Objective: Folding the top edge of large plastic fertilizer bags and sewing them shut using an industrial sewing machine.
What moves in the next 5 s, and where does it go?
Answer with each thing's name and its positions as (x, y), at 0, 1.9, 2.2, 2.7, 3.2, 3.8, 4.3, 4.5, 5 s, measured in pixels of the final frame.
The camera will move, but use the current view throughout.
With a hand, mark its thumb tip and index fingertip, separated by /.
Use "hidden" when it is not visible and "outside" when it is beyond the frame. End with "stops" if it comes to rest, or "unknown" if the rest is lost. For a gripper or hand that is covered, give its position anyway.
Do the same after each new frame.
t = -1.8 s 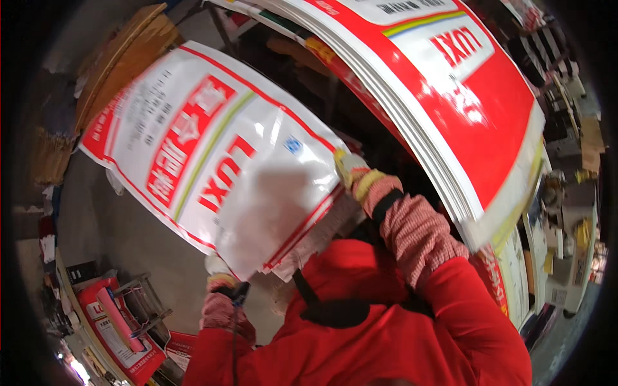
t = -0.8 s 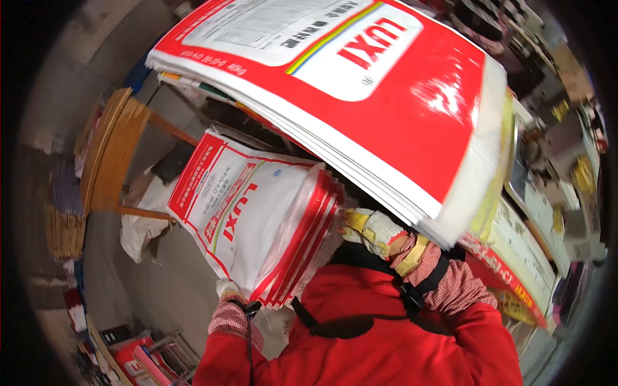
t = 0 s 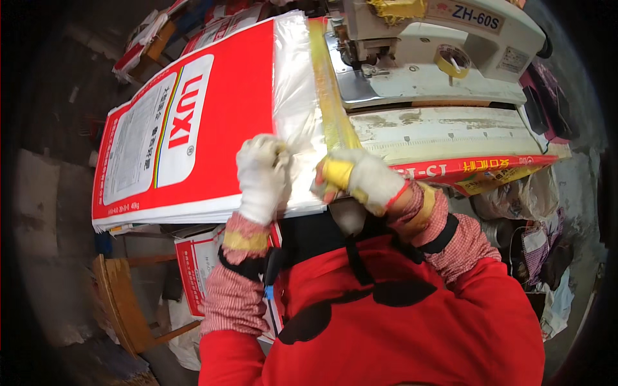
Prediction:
red and white LUXI fertilizer bag: (198, 130) (192, 172) (189, 184) (180, 151) (221, 177) (229, 174) (274, 192) (271, 193) (263, 176)
left hand: (285, 154)/(283, 153) (261, 74)/(280, 25) (268, 82)/(272, 81) outside outside outside (320, 52)/(329, 49) (323, 48)/(330, 45) (329, 69)/(332, 71)
right hand: (322, 172)/(317, 180) (238, 95)/(243, 88) (229, 160)/(219, 146) (290, 235)/(284, 229) (362, 130)/(379, 99) (321, 121)/(319, 115) (409, 196)/(402, 186) (418, 195)/(414, 179) (393, 241)/(404, 197)

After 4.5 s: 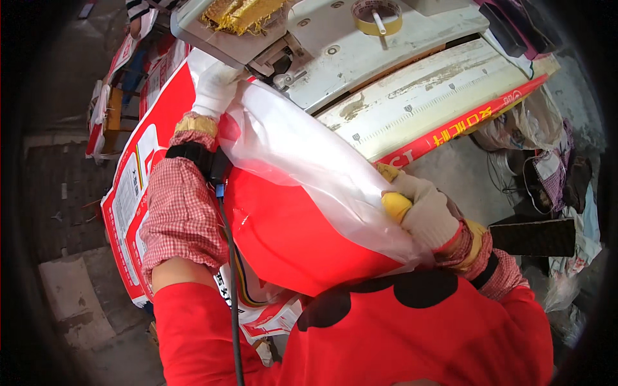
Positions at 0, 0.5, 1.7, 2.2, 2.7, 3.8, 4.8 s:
red and white LUXI fertilizer bag: (266, 217) (247, 201) (195, 148) (201, 166) (187, 165) (202, 155) (188, 190)
left hand: (236, 73)/(242, 66) (250, 95)/(256, 92) (228, 255)/(187, 247) (318, 289)/(306, 287) (242, 276)/(275, 238) (355, 273)/(348, 258) (214, 170)/(215, 166)
right hand: (385, 200)/(377, 182) (372, 255)/(377, 200) (280, 117)/(282, 117) (310, 161)/(304, 132) (283, 133)/(293, 129) (282, 141)/(295, 139) (273, 150)/(277, 145)

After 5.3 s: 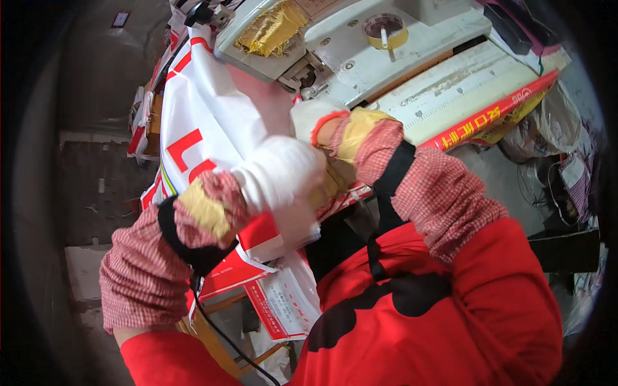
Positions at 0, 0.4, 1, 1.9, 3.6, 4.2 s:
red and white LUXI fertilizer bag: (212, 140) (196, 100) (172, 203) (197, 247) (284, 303) (279, 323)
red and white LUXI fertilizer bag: (253, 241) (253, 241) (253, 241) (253, 241) (253, 241) (177, 236)
left hand: (307, 185)/(304, 178) (252, 115)/(256, 112) (204, 247)/(187, 237) (248, 295)/(250, 283) (301, 323)/(292, 329) (274, 204)/(272, 202)
right hand: (302, 130)/(306, 122) (296, 140)/(291, 117) (229, 101)/(241, 89) (282, 291)/(286, 285) (308, 279)/(310, 277) (295, 175)/(296, 180)

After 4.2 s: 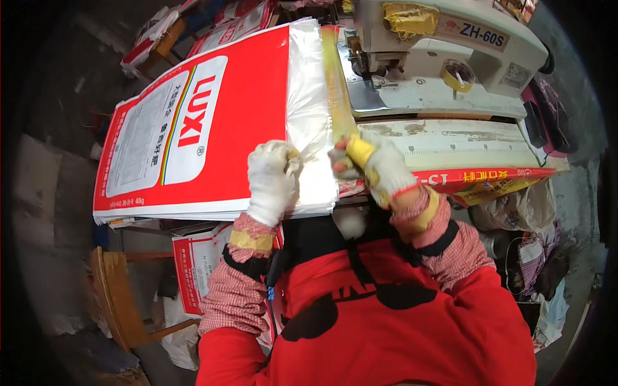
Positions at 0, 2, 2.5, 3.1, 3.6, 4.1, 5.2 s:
red and white LUXI fertilizer bag: (203, 125) (218, 135) (216, 146) (250, 134) (256, 150) (285, 158) (273, 144)
left hand: (294, 160)/(294, 157) (310, 56)/(317, 34) (291, 34)/(291, 28) outside outside (316, 45)/(318, 41) (316, 8)/(312, 6)
right hand: (345, 139)/(338, 145) (270, 90)/(260, 87) (245, 135)/(243, 132) (346, 150)/(347, 132) (325, 152)/(326, 150) (367, 189)/(359, 181) (375, 122)/(374, 122)

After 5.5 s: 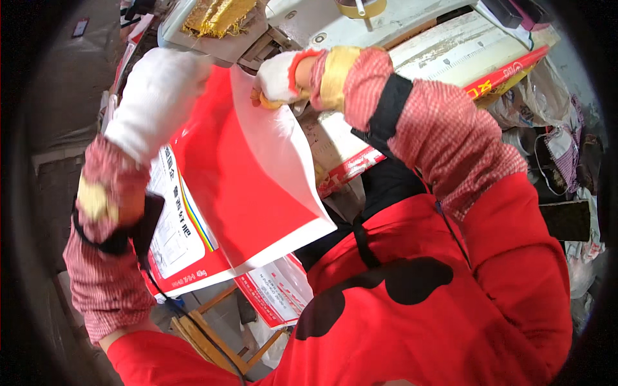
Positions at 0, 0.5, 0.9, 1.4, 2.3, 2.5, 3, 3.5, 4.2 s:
red and white LUXI fertilizer bag: (227, 183) (211, 127) (201, 160) (223, 189) (166, 120) (175, 131) (148, 136) (194, 108) (141, 123)
left hand: (197, 82)/(195, 76) (262, 191)/(277, 177) (207, 301)/(196, 293) (338, 281)/(333, 272) (278, 245)/(273, 243) (288, 249)/(289, 246) (316, 266)/(318, 250) (225, 201)/(242, 182) (260, 119)/(254, 117)
right hand: (272, 97)/(260, 97) (278, 110)/(270, 97) (260, 116)/(261, 108) (284, 102)/(288, 75) (269, 106)/(264, 110) (268, 101)/(285, 109) (233, 129)/(230, 136) (250, 143)/(255, 145) (257, 86)/(248, 95)

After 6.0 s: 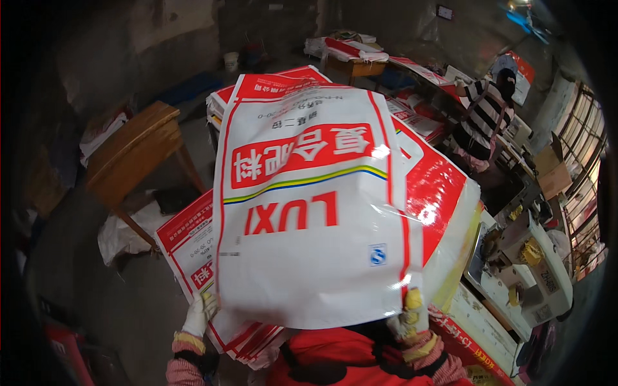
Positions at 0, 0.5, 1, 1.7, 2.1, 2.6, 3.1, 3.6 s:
red and white LUXI fertilizer bag: (309, 188) (342, 213) (263, 236) (228, 269) (240, 270) (348, 274) stops
red and white LUXI fertilizer bag: (425, 183) (425, 183) (425, 183) (425, 183) (425, 183) (425, 183) (446, 218) (450, 202)
left hand: (196, 292)/(212, 296) (271, 301)/(275, 296) (183, 312)/(187, 320) (202, 336)/(206, 343) (211, 327)/(202, 323) (412, 275)/(420, 259) (420, 272)/(423, 270) (432, 216)/(427, 213)
right hand: (408, 295)/(396, 288) (450, 327)/(433, 318) (397, 320)/(383, 315) (324, 268)/(317, 272) (368, 289)/(359, 287) (385, 316)/(376, 313) (435, 257)/(427, 260) (438, 253)/(438, 256)

